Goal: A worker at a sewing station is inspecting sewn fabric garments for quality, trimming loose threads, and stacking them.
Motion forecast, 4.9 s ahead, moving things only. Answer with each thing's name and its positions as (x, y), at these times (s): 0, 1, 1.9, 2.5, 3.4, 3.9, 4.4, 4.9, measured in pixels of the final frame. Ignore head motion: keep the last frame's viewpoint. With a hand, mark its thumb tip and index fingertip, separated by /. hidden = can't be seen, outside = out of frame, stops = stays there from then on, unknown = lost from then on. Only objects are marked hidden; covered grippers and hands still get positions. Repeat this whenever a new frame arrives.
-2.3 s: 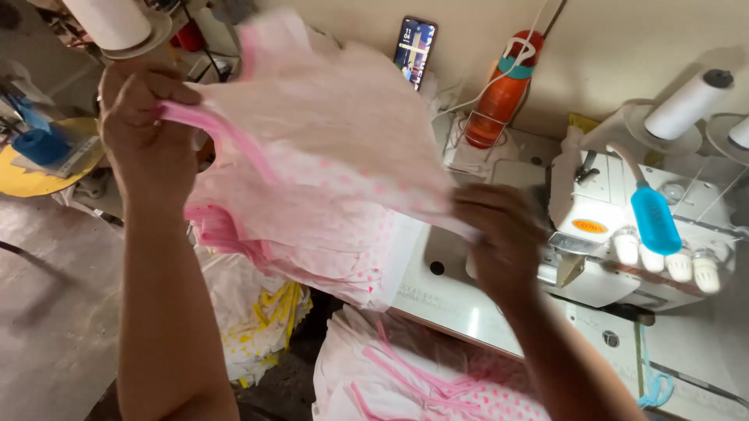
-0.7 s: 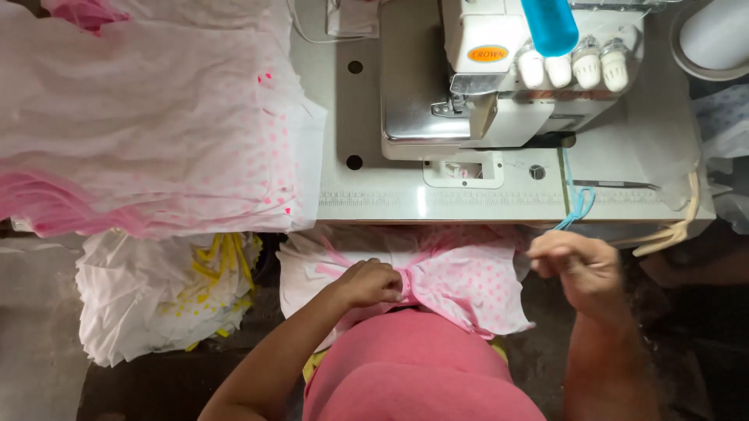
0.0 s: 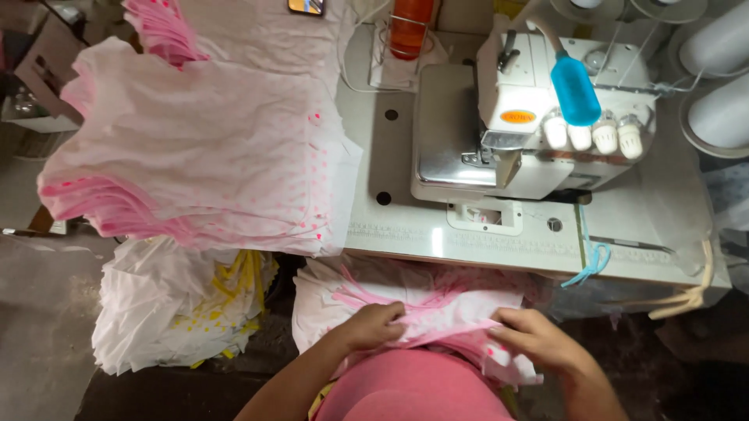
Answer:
white top with pink hearts and pink trim: (433, 313) (365, 226) (375, 222) (362, 232) (364, 232) (360, 232) (407, 316) (365, 169)
left hand: (404, 330)/(400, 323) (366, 227)/(356, 214) (424, 234)/(437, 224) (428, 233)/(424, 232) (438, 228)/(426, 232) (433, 228)/(422, 234) (404, 283)/(413, 273) (482, 167)/(476, 160)
right hand: (492, 328)/(493, 340) (450, 242)/(451, 228) (452, 224)/(451, 223) (431, 232)/(422, 234) (448, 264)/(444, 235) (434, 258)/(442, 236) (434, 286)/(411, 276) (460, 202)/(453, 190)

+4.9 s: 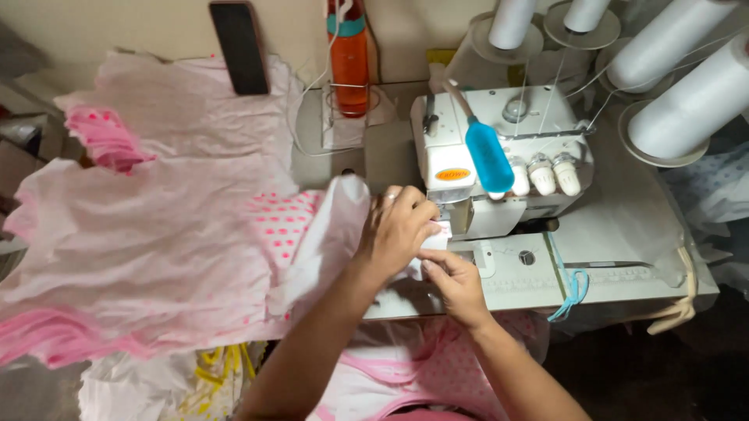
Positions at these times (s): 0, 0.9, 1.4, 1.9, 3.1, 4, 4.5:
white top with pink hearts and pink trim: (328, 240) (345, 231) (342, 236) (354, 237) (353, 235) (358, 236) (334, 234)
left hand: (438, 226)/(430, 219) (428, 203)/(422, 205) (419, 187)/(410, 141) (421, 183)/(417, 172) (405, 156)/(406, 138) (417, 182)/(417, 171) (420, 222)/(414, 224)
right hand: (425, 262)/(417, 251) (434, 242)/(429, 225) (432, 240)/(427, 220) (430, 247)/(426, 223) (430, 245)/(427, 221) (430, 245)/(428, 221) (433, 234)/(436, 219)

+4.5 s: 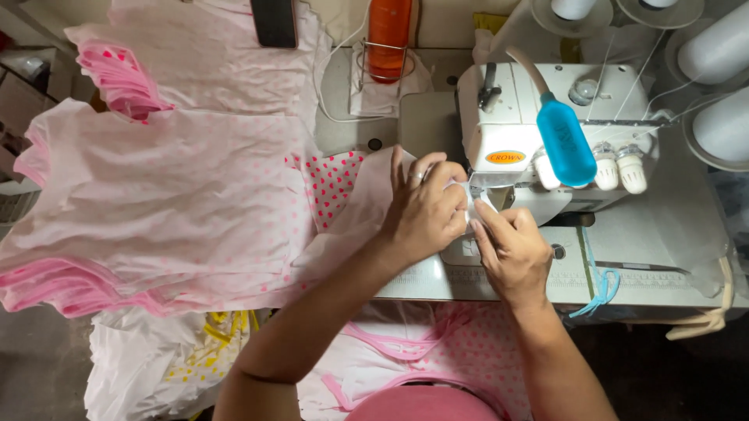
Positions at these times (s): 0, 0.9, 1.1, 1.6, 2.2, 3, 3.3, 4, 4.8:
white top with pink hearts and pink trim: (365, 210) (372, 203) (373, 204) (396, 194) (494, 300) (506, 342) (422, 322) (420, 255) (428, 280)
left hand: (459, 207)/(453, 209) (452, 201)/(464, 180) (452, 203)/(466, 181) (424, 146)/(434, 121) (542, 271)/(545, 251) (458, 384)/(434, 380) (462, 361)/(424, 363) (470, 225)/(480, 219) (483, 264)/(466, 257)
right hand: (472, 222)/(477, 205) (538, 217)/(537, 213) (499, 234)/(499, 214) (482, 248)/(479, 228) (554, 266)/(538, 235) (566, 311)/(576, 306) (447, 376)/(454, 350) (464, 245)/(461, 234) (480, 258)/(476, 259)

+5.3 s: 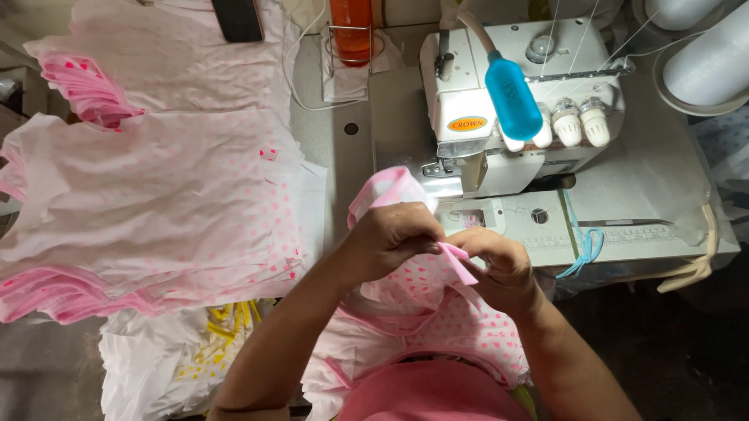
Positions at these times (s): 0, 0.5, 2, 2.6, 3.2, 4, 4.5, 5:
white top with pink hearts and pink trim: (404, 269) (393, 290) (396, 234) (403, 219) (394, 208) (382, 188) (383, 210) (383, 210)
left hand: (443, 249)/(444, 248) (432, 260)/(417, 262) (447, 191)/(430, 184) (436, 156)/(423, 159) (424, 130)/(432, 128) (427, 193)/(419, 201) (456, 262)/(438, 251) (436, 269)/(429, 267)
right hand: (451, 260)/(454, 259) (427, 263)/(425, 261) (438, 231)/(440, 240) (445, 217)/(449, 219) (441, 222)/(442, 226) (542, 184)/(542, 185) (518, 246)/(451, 243) (504, 227)/(499, 214)

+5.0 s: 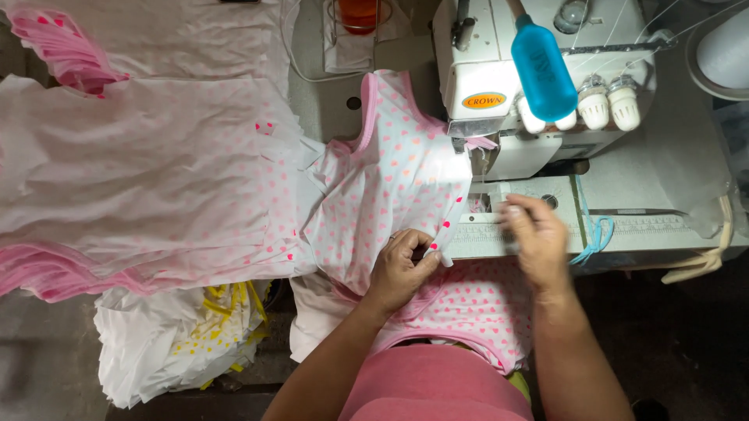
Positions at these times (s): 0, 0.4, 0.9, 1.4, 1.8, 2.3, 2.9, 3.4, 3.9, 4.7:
white top with pink hearts and pink trim: (386, 193) (388, 194) (391, 184) (403, 134) (369, 180) (462, 278) (140, 175) (137, 184) stops
white top with pink hearts and pink trim: (433, 310) (433, 310) (433, 310) (433, 310) (433, 310) (433, 310) (433, 310) (426, 312) (358, 359) (310, 248)
left hand: (439, 256)/(431, 253) (418, 263)/(411, 261) (446, 254)/(452, 234) (412, 97)/(424, 71) (354, 157)/(354, 145) (433, 265)/(432, 235) (49, 249)/(58, 225) (413, 326)/(408, 326) (327, 263)/(331, 205) (369, 257)/(354, 250)
right hand: (512, 213)/(507, 199) (447, 253)/(447, 251) (456, 280)/(452, 272) (464, 189)/(460, 174) (443, 249)/(447, 192) (542, 321)/(535, 311) (316, 247)/(309, 247) (476, 347)/(487, 349) (446, 300)/(448, 297) (405, 228)/(420, 222)

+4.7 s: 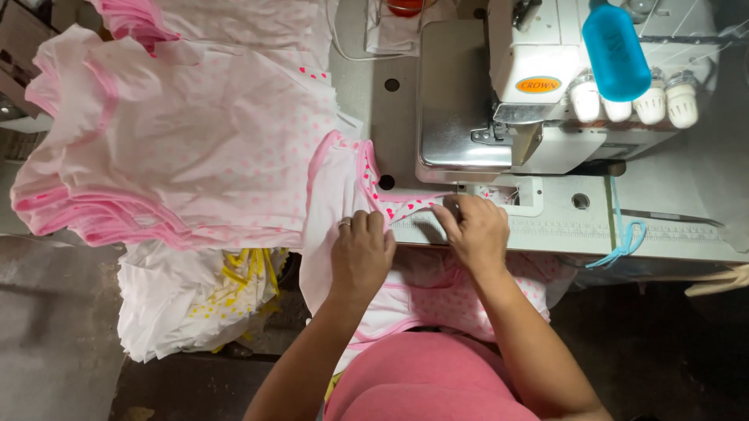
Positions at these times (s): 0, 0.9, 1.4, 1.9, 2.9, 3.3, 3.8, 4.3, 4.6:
white top with pink hearts and pink trim: (345, 216) (354, 220) (355, 223) (357, 222) (399, 231) (403, 247) (418, 258) (426, 260) (402, 224)
left hand: (394, 236)/(380, 228) (425, 214)/(430, 205) (419, 213)/(411, 214) (421, 211)/(419, 211) (432, 213)/(421, 223) (419, 218)/(408, 234) (430, 266)/(425, 262) (422, 318)/(421, 316) (419, 173)/(404, 170)
right hand: (433, 211)/(448, 207) (446, 207)/(451, 201) (427, 214)/(426, 207) (426, 216)/(425, 212) (432, 245)/(427, 238) (432, 246)/(423, 235) (438, 286)/(443, 276) (496, 338)/(486, 328) (415, 237)/(405, 225)

